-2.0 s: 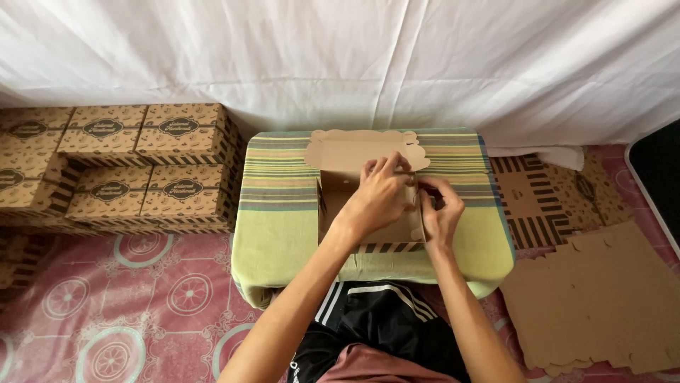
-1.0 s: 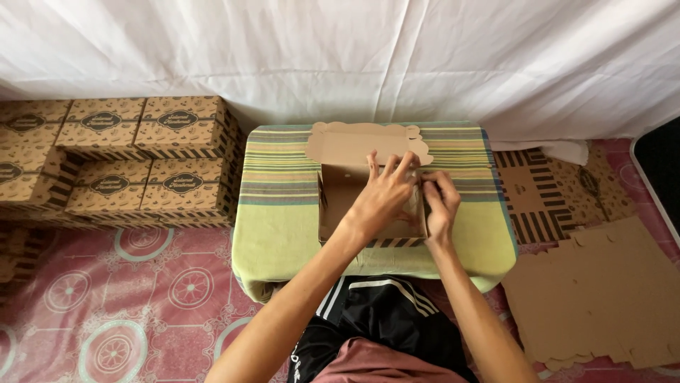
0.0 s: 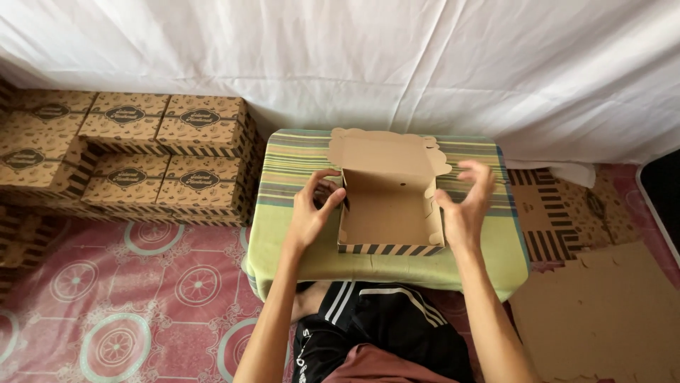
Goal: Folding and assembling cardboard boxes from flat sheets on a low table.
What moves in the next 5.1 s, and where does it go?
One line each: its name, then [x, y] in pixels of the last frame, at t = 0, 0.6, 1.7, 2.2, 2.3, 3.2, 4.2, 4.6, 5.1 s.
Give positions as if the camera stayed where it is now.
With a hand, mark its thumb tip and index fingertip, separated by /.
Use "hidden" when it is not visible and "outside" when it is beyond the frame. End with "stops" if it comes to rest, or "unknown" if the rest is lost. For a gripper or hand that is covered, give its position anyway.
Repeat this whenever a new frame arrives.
brown cardboard box with striped sides and printed lid: [390, 195] [387, 190] [386, 192] [382, 194] [382, 194] [382, 194] [380, 194] [378, 195] [373, 160]
left hand: [345, 192]/[339, 176] [331, 189]/[333, 172] [337, 192]/[333, 180] [343, 195]/[337, 174] [340, 195]/[336, 175] [334, 197]/[336, 179] [344, 191]/[326, 176] [334, 240]/[328, 201] [372, 246]/[351, 209]
right hand: [436, 195]/[460, 166] [352, 202]/[344, 174] [351, 208]/[341, 177] [351, 207]/[336, 179] [355, 195]/[344, 184] [353, 187]/[352, 198] [417, 198]/[424, 204] [430, 236]/[437, 198] [385, 254]/[440, 203]

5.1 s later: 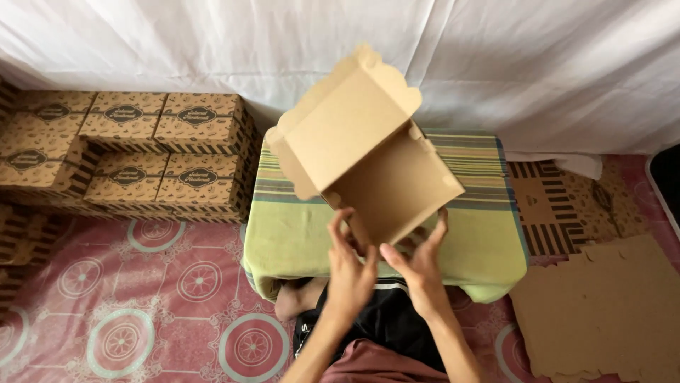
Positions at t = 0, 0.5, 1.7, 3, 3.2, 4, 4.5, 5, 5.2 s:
brown cardboard box with striped sides and printed lid: [372, 160] [388, 177] [383, 178] stops
left hand: [371, 247]/[350, 209] [289, 203]/[275, 191] [337, 229]/[336, 206] [349, 229]/[353, 224] [353, 228]/[356, 224] [415, 252]/[411, 221] stops
right hand: [385, 255]/[440, 203] [435, 157]/[446, 126] [413, 246]/[418, 212] [417, 249]/[403, 237] [419, 246]/[406, 236] [419, 248]/[419, 247] [425, 222]/[409, 195] [426, 256]/[421, 222] [421, 221]/[411, 197]

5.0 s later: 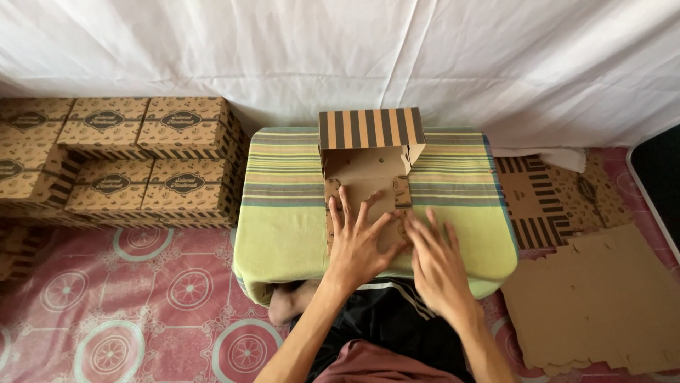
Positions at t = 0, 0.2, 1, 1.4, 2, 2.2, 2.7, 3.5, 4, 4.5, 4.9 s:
left hand: [408, 243]/[398, 212] [406, 247]/[399, 216] [359, 208]/[352, 190] [310, 200]/[327, 176] [340, 212]/[333, 191] [337, 230]/[336, 203] [332, 203]/[333, 177] [329, 246]/[340, 227] [328, 261]/[341, 231] [336, 228]/[323, 222] [335, 256]/[344, 230]
right hand: [416, 251]/[410, 218] [410, 216]/[400, 193] [370, 197]/[361, 179] [336, 242]/[343, 204] [348, 243]/[339, 199] [339, 241]/[335, 193] [349, 241]/[342, 199] [400, 235]/[394, 222] [426, 257]/[416, 239] [415, 230]/[415, 224] [354, 270]/[363, 244]

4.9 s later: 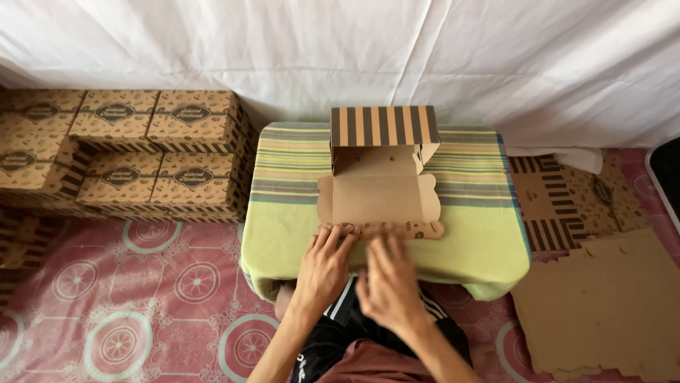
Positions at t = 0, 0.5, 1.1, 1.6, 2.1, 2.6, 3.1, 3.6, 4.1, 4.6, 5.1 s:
left hand: [343, 255]/[353, 228] [385, 266]/[395, 235] [336, 244]/[334, 215] [314, 254]/[329, 240] [331, 236]/[347, 231] [332, 229]/[343, 222] [330, 227]/[335, 215] [334, 229]/[335, 214] [336, 230]/[334, 217] [341, 236]/[340, 231] [336, 237]/[339, 242]
right hand: [362, 269]/[372, 243] [412, 268]/[411, 234] [397, 257]/[392, 236] [450, 247]/[436, 237] [439, 235]/[425, 227] [387, 242]/[386, 225] [340, 238]/[340, 226] [339, 239]/[336, 228] [352, 229]/[343, 227] [347, 233]/[343, 236] [431, 225]/[428, 222]

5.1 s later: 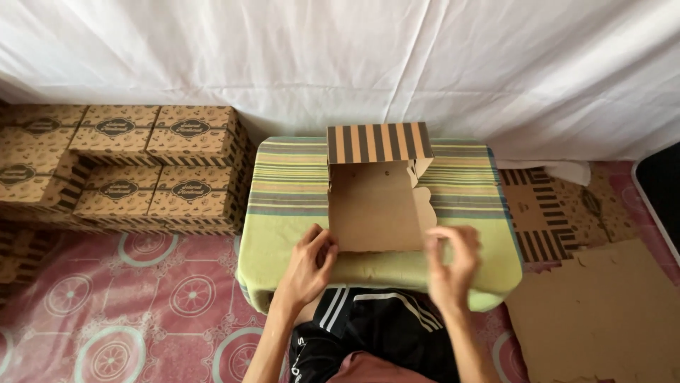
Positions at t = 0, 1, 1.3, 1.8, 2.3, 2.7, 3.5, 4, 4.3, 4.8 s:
left hand: [335, 246]/[338, 250] [413, 263]/[414, 251] [424, 255]/[419, 252] [422, 250]/[416, 243] [422, 251]/[419, 240] [421, 250]/[423, 241] [427, 239]/[420, 240] [426, 239]/[423, 218] [424, 240]/[421, 219] [425, 240]/[420, 213]
right hand: [428, 234]/[425, 231] [433, 245]/[427, 240] [433, 247]/[428, 240] [431, 239]/[430, 226] stops

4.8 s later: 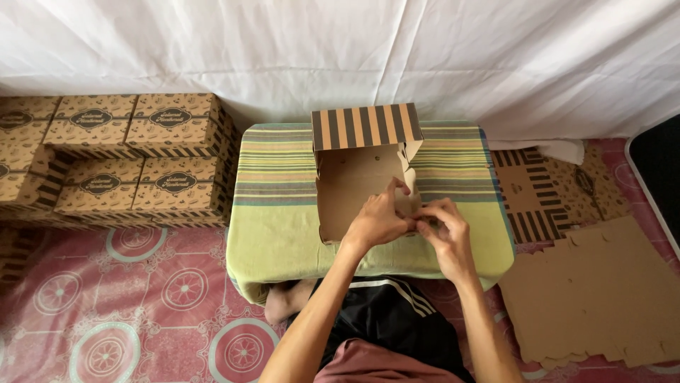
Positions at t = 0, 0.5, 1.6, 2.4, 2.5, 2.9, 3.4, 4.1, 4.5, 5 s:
brown cardboard box with striped sides and printed lid: [365, 173] [368, 174] [385, 163] [387, 151] [379, 154] [371, 163] [369, 174] [370, 191] stops
left hand: [413, 225]/[408, 198] [397, 226]/[401, 204] [396, 252]/[400, 226] [310, 197]/[287, 170] [319, 201]/[286, 164] [324, 208]/[311, 177] [322, 209]/[313, 184] [326, 220]/[318, 186] [318, 223]/[324, 200] [315, 225]/[323, 201]
right hand: [416, 220]/[413, 219] [418, 222]/[415, 228] [404, 246]/[412, 221] [475, 139]/[461, 97] [465, 128]/[444, 91] [435, 105]/[432, 81] [434, 138]/[431, 121] [421, 218]/[418, 193] [419, 226]/[416, 199] [408, 229]/[410, 208]

